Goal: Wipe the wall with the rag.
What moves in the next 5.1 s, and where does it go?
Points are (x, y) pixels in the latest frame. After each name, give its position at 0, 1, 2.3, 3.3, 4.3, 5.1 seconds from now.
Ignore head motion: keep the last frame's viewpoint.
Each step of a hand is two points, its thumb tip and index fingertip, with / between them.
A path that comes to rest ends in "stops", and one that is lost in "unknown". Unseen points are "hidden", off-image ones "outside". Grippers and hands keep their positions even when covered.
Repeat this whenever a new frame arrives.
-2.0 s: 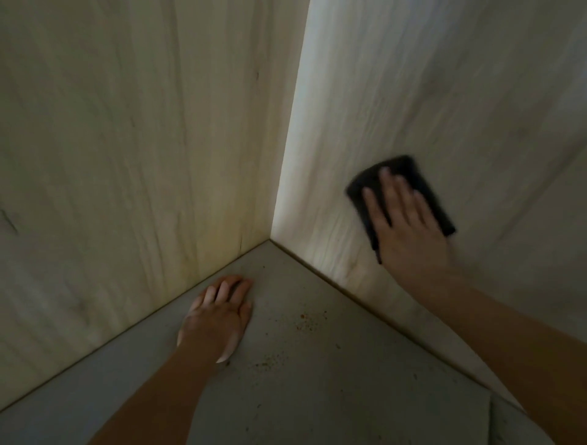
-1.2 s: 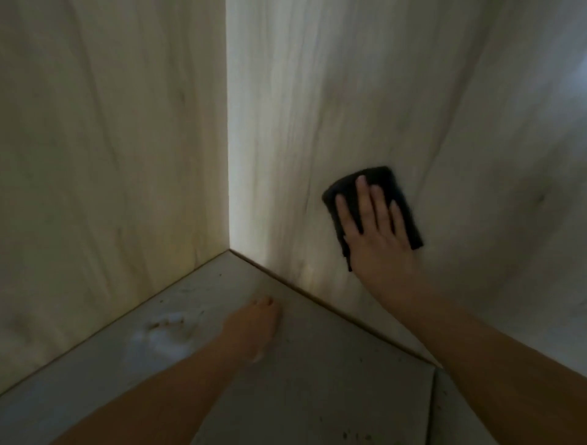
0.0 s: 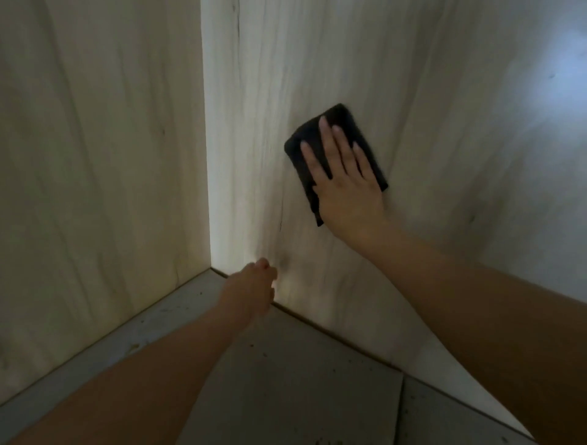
purple and dark gray rag: (334, 161) (408, 271) (309, 306) (304, 266) (401, 290) (415, 318)
left hand: (270, 286)/(275, 269) (321, 282)/(335, 238) (244, 331)/(237, 309) (239, 336)/(241, 311) (348, 399)/(338, 366) (343, 404)/(333, 370)
right hand: (319, 180)/(309, 132) (394, 295)/(373, 254) (313, 329)/(296, 313) (305, 281)/(283, 266) (407, 309)/(373, 280) (423, 336)/(383, 310)

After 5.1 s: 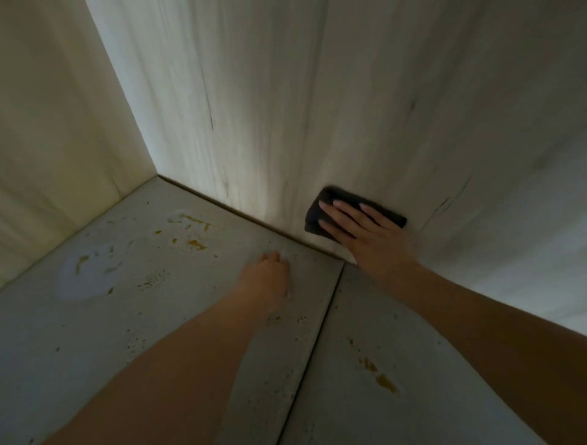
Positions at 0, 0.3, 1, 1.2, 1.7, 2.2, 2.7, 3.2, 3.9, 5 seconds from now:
purple and dark gray rag: (352, 217) (411, 120) (314, 153) outside outside (524, 172) (363, 228) (237, 220) (153, 164) (160, 186)
left hand: (287, 289)/(283, 263) (287, 201)/(284, 168) (199, 148)/(199, 99) (174, 87)/(168, 31) (326, 41)/outside (387, 171)/(363, 141) (293, 205)/(288, 201) (201, 217)/(203, 205) (131, 242)/(127, 215) (133, 252)/(129, 222)
right hand: (357, 233)/(325, 211) (407, 157)/(374, 107) (320, 167)/(318, 171) (232, 22)/outside (534, 27)/(447, 13) (571, 190)/(487, 139) (391, 151)/(334, 173) (216, 227)/(226, 197) (157, 170)/(156, 177) (155, 185)/(146, 168)

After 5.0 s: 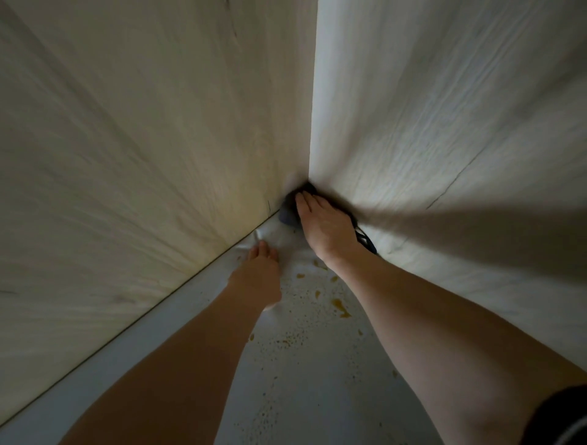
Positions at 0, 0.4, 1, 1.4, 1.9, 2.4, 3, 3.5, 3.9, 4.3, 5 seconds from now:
purple and dark gray rag: (312, 211) (330, 227) (406, 301) (494, 380) outside outside outside outside outside outside outside
left hand: (272, 281)/(271, 239) (271, 279)/(270, 240) (263, 282)/(270, 243) (437, 399)/(446, 357) outside outside/(509, 435) outside/(500, 433) outside outside outside outside
right hand: (307, 210)/(301, 184) (334, 234)/(330, 218) (412, 315)/(404, 289) (490, 390)/(479, 350) outside outside outside outside outside outside outside

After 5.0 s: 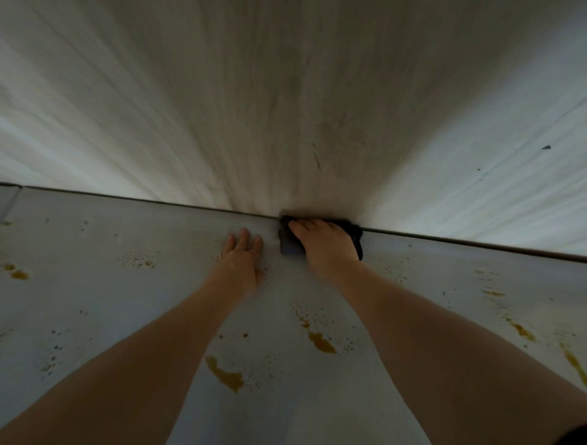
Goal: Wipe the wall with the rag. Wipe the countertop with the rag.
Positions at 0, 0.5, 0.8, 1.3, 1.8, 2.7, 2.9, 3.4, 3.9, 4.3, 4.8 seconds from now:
purple and dark gray rag: (317, 238) (432, 253) (529, 266) outside outside outside outside outside outside hidden hidden
left hand: (258, 267)/(257, 230) (358, 271)/(353, 235) (471, 284)/(470, 249) (584, 305)/outside outside (574, 308)/(577, 277) (575, 307)/(577, 277) outside outside unknown
right hand: (302, 239)/(288, 212) (421, 250)/(399, 226) (515, 263)/(493, 236) outside outside outside outside outside outside unknown

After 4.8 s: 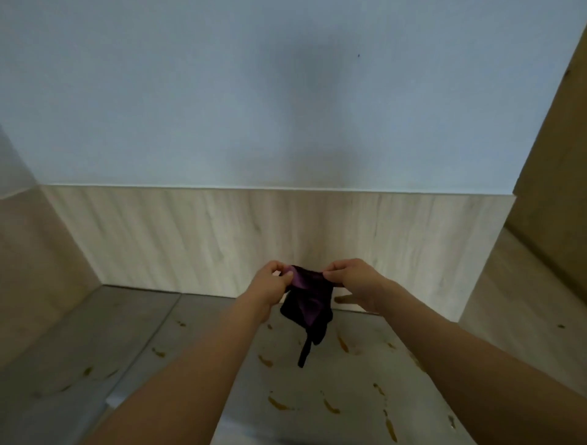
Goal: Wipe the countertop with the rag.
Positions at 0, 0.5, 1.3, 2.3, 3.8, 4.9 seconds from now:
purple and dark gray rag: (308, 299) (329, 295) (346, 296) (330, 291) (309, 258) (308, 240)
left hand: (292, 274)/(292, 275) (288, 246)/(290, 269) (333, 287)/(321, 265) (301, 247)/(309, 250) (307, 201)/(316, 220) (251, 191)/(290, 227)
right hand: (325, 276)/(323, 281) (350, 228)/(354, 233) (409, 255)/(406, 253) (372, 257)/(360, 241) (310, 219)/(297, 224) (323, 180)/(313, 191)

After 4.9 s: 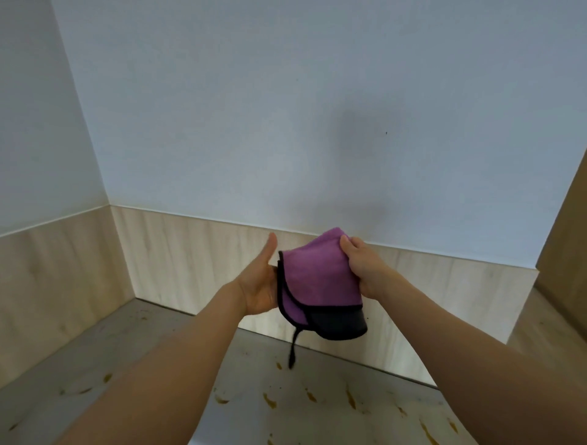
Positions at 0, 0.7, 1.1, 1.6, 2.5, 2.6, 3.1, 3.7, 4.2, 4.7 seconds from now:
purple and dark gray rag: (322, 285) (336, 317) (394, 318) (459, 378) (475, 433) (479, 423) (477, 422) (471, 421) (462, 414) (460, 408)
left hand: (280, 239)/(308, 272) (322, 311)/(313, 310) (377, 306)/(376, 307) (439, 374)/(439, 373) (403, 397)/(394, 388) (399, 394)/(391, 386) stops
right hand: (340, 236)/(331, 244) (355, 309)/(355, 310) (404, 314)/(406, 307) (474, 371)/(467, 362) (461, 429)/(476, 425) (465, 417)/(479, 413) (466, 423)/(469, 416) (459, 422)/(465, 415) (450, 412)/(456, 406) (447, 407)/(453, 398)

